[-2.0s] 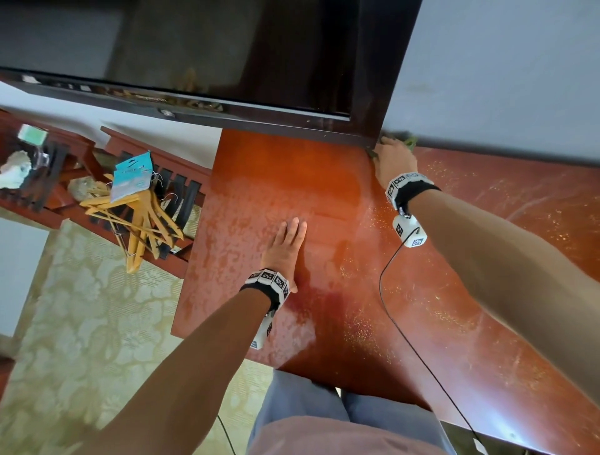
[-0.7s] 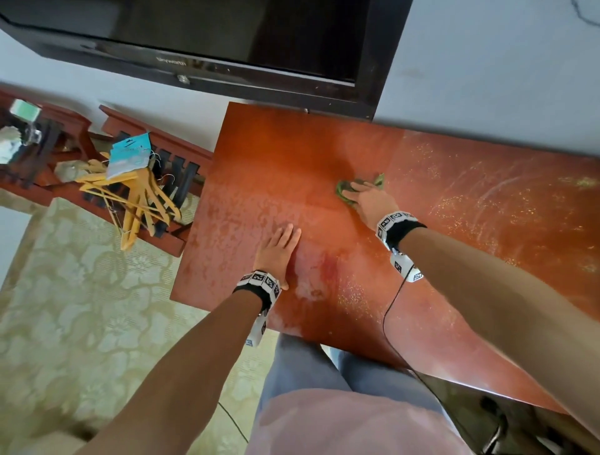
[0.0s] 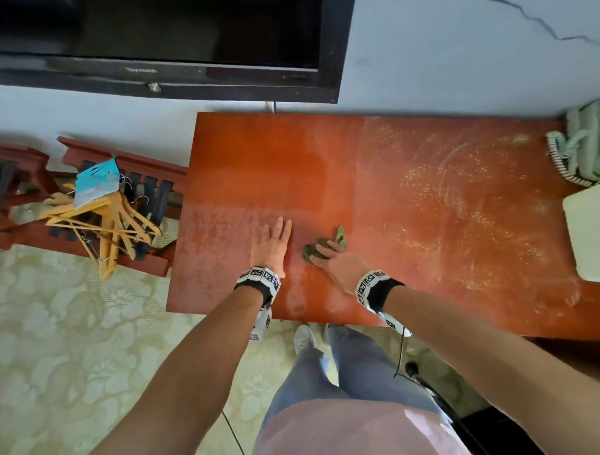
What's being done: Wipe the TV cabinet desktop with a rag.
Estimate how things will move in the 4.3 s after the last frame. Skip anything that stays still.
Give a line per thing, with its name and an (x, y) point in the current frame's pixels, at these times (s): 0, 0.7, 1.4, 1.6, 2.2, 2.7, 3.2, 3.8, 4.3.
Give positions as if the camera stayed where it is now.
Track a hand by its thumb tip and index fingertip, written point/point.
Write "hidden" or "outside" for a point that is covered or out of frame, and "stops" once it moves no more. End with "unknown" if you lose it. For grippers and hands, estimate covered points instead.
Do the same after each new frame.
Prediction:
green cleaning rag: (323, 247) (317, 316) (355, 264) (353, 274) (366, 315) (354, 314) (360, 312) (373, 310) (364, 275)
left hand: (285, 276)/(286, 220) (278, 324)/(283, 268) (290, 320)/(298, 268) (289, 318)/(299, 268) (296, 306)/(304, 264) (293, 311)/(302, 266) (323, 302)/(310, 256) (332, 298)/(314, 256) (300, 289)/(316, 258)
right hand: (336, 270)/(311, 255) (337, 339)/(305, 326) (370, 283)/(343, 268) (368, 300)/(340, 278) (390, 340)/(362, 330) (372, 338)/(349, 328) (380, 333)/(355, 330) (393, 329)/(368, 328) (385, 296)/(355, 290)

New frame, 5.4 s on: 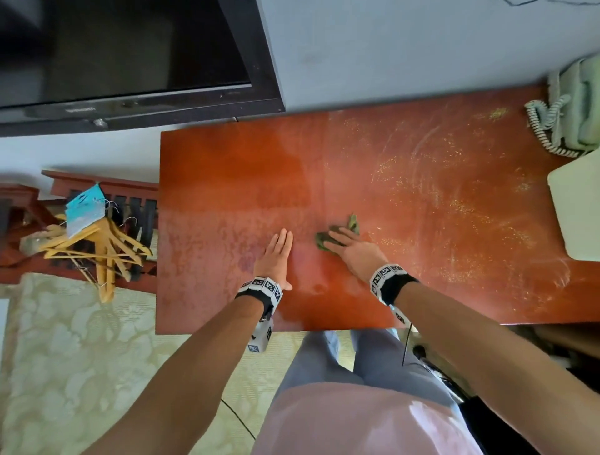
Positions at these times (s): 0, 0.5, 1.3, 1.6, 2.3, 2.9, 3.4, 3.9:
green cleaning rag: (337, 235) (337, 214) (343, 160) (337, 187) (350, 113) (325, 175) (327, 135) (354, 124)
left hand: (292, 286)/(288, 231) (299, 277)/(291, 228) (304, 253)/(294, 196) (309, 235)/(295, 178) (308, 224)/(296, 167) stops
right hand: (352, 256)/(325, 243) (351, 237)/(326, 221) (354, 180)/(329, 166) (351, 210)/(324, 194) (356, 128)/(335, 120) (334, 204)/(313, 180) (336, 153)/(315, 135) (356, 149)/(341, 125)

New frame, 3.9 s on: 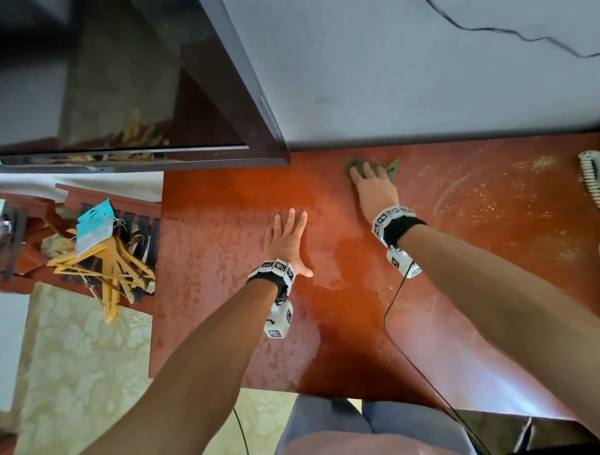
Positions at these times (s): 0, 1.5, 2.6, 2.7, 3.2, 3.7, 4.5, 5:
green cleaning rag: (371, 169) (412, 159) (360, 326) (356, 337) (332, 355) (346, 380) (394, 356) (409, 344)
left hand: (311, 276)/(302, 213) (317, 279)/(328, 209) (298, 357)/(289, 292) (293, 362)/(284, 298) (278, 392)/(266, 331) (305, 419)/(297, 360) (315, 410)/(324, 348) (316, 412)/(326, 349)
right hand: (371, 196)/(357, 168) (402, 190)/(396, 166) (351, 309)/(353, 305) (349, 321)/(354, 321) (331, 355)/(329, 331) (366, 403)/(341, 381) (403, 380)/(388, 352) (424, 378)/(401, 343)

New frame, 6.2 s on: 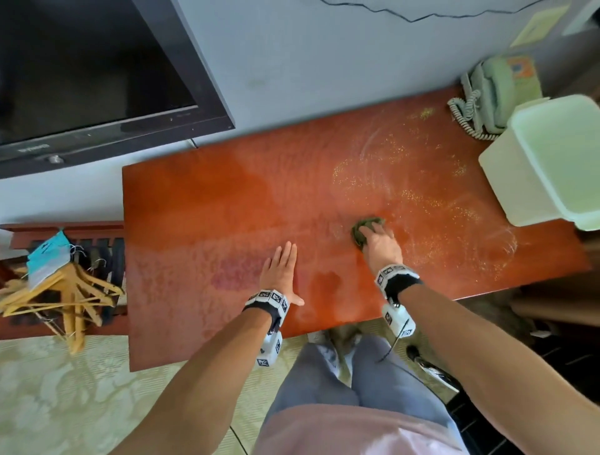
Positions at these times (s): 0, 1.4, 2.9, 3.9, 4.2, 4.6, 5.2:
green cleaning rag: (367, 231) (310, 304) (338, 223) (342, 177) (350, 109) (347, 126) (361, 213)
left hand: (304, 304)/(292, 246) (276, 269)/(298, 238) (314, 260)/(296, 206) (331, 216)/(307, 165) (331, 217)/(306, 165) (330, 216)/(306, 166) (340, 225)/(329, 169)
right hand: (373, 249)/(361, 232) (333, 311)/(323, 311) (361, 235)/(334, 229) (366, 185)/(340, 180) (361, 117)/(346, 110) (361, 145)/(346, 135) (388, 227)/(361, 218)

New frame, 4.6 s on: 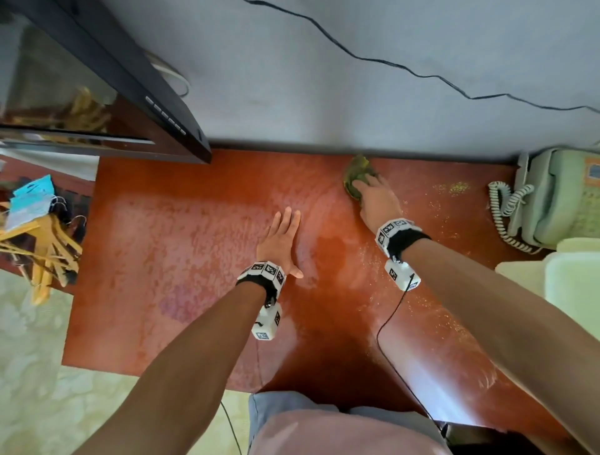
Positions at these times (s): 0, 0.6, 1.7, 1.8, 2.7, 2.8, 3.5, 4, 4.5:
green cleaning rag: (358, 176) (336, 287) (387, 186) (382, 204) (335, 345) (333, 360) (367, 387) (302, 390) (372, 393)
left hand: (302, 277)/(295, 211) (309, 294)/(318, 226) (312, 297)/(324, 232) (314, 301)/(322, 236) (291, 390)/(314, 328) (289, 394)/(313, 332) (288, 396)/(314, 333) (302, 355)/(318, 330) (317, 370)/(334, 305)
right hand: (367, 204)/(354, 186) (359, 314)/(334, 292) (395, 212)/(383, 193) (389, 233)/(377, 209) (356, 379)/(331, 350) (354, 394)/(330, 365) (399, 427)/(367, 394) (323, 417)/(303, 395) (402, 421)/(373, 398)

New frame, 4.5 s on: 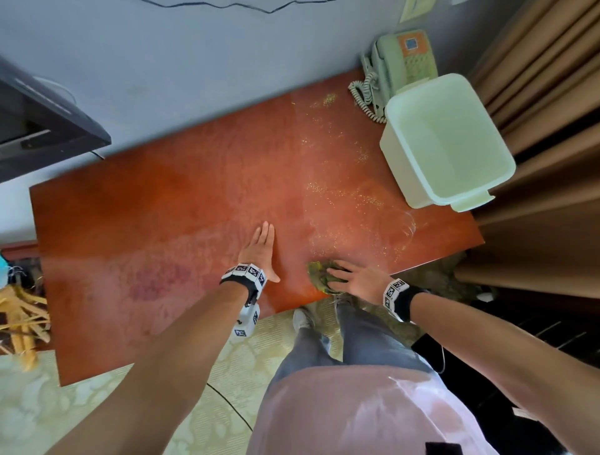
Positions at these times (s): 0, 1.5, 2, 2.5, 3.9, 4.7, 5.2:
green cleaning rag: (324, 276) (308, 158) (298, 234) (307, 157) (276, 117) (312, 206) (317, 274)
left hand: (277, 282)/(269, 225) (276, 241)/(270, 200) (264, 236)/(263, 181) (277, 212)/(267, 166) (284, 197)/(262, 150) (287, 203)/(268, 158) (299, 252)/(288, 208)
right hand: (354, 284)/(327, 281) (325, 175)/(308, 166) (322, 242)/(300, 240) (324, 173)/(308, 165) (296, 131)/(280, 126) (337, 221)/(311, 211) (347, 294)/(330, 290)

